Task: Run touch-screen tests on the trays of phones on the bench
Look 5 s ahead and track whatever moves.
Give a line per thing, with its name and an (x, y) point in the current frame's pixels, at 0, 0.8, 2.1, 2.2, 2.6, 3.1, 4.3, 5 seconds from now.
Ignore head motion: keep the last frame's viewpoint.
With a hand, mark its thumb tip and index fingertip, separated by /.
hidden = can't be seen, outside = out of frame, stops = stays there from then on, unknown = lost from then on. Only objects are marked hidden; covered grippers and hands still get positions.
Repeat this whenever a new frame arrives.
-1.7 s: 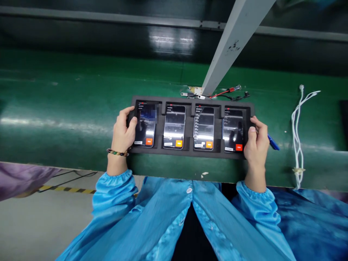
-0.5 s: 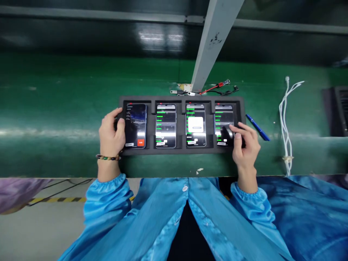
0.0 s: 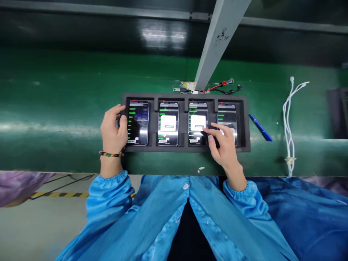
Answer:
left hand: (124, 117)/(125, 107) (127, 125)/(132, 120) (132, 131)/(135, 124) (132, 132)/(135, 124) (124, 126)/(121, 112) (130, 129)/(124, 113) (132, 121)/(137, 115) (164, 123)/(169, 118)
right hand: (211, 138)/(205, 130) (236, 138)/(229, 130) (219, 143)/(212, 136) (210, 144)/(202, 138) (178, 141)/(169, 134) (240, 127)/(233, 118) (240, 127)/(233, 119) (211, 131)/(201, 127)

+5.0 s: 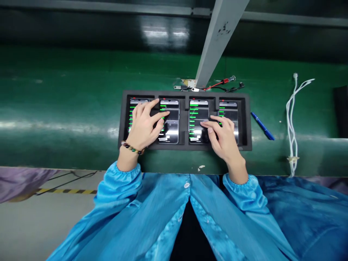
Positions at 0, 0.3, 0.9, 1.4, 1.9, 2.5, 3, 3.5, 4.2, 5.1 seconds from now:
left hand: (164, 120)/(170, 115) (163, 119)/(169, 114) (134, 116)/(135, 104) (122, 123)/(121, 111) (126, 124)/(122, 111) (126, 124)/(121, 111) unknown
right hand: (211, 129)/(202, 125) (215, 126)/(206, 120) (228, 135)/(220, 130) (180, 138)/(170, 132) (179, 136)/(171, 127) (209, 127)/(205, 115) (247, 123)/(244, 115) stops

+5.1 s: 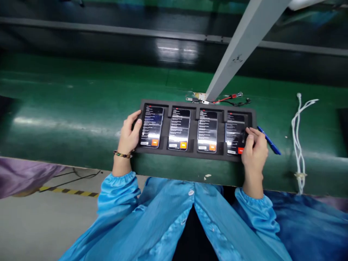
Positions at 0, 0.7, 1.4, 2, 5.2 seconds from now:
left hand: (142, 122)/(141, 112) (142, 121)/(141, 112) (144, 122)/(143, 114) (141, 88)/(143, 96) (153, 89)/(152, 91)
right hand: (252, 137)/(249, 130) (252, 137)/(249, 130) (230, 146)/(231, 141) (143, 192)/(143, 194) unknown

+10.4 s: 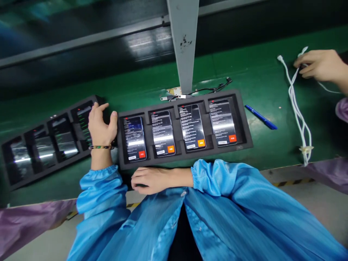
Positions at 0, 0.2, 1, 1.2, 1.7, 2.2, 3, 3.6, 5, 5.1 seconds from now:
black foam tray of four phones with dim green-bar screens: (53, 144) (52, 139) (53, 126) (53, 129) (71, 146) (85, 139) stops
left hand: (116, 114)/(107, 104) (114, 111)/(108, 103) (116, 124)/(108, 110) (111, 141)/(106, 128) (107, 173)/(107, 178) (101, 181)/(103, 189) (145, 144)/(145, 133) (130, 146)/(122, 135) (132, 140)/(121, 127) (128, 141)/(118, 129)
right hand: (133, 189)/(135, 190) (139, 196)/(137, 193) (233, 125)/(224, 116) (229, 124)/(223, 112) (176, 143)/(170, 136) (136, 156)/(135, 146) (220, 125)/(213, 117) (245, 117)/(243, 103) (239, 116)/(247, 96) (241, 116)/(248, 97)

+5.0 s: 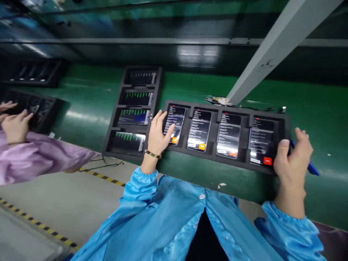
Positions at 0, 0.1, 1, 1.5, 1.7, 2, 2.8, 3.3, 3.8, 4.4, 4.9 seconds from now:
left hand: (173, 126)/(167, 113) (170, 125)/(165, 113) (170, 124)/(167, 118) (170, 123)/(169, 117) (170, 123)/(169, 117) (170, 123)/(170, 118) (172, 127)/(174, 120) (174, 129)/(177, 123) (192, 139)/(197, 129) (190, 135)/(194, 127) (172, 126)/(177, 121)
right hand: (282, 144)/(297, 128) (284, 145)/(298, 129) (290, 143)/(296, 132) (294, 143)/(295, 132) (295, 143)/(295, 132) (298, 147)/(286, 134) (283, 144)/(277, 130) (289, 149)/(270, 141) (283, 147)/(268, 138) (282, 149)/(268, 139) (240, 144)/(235, 132)

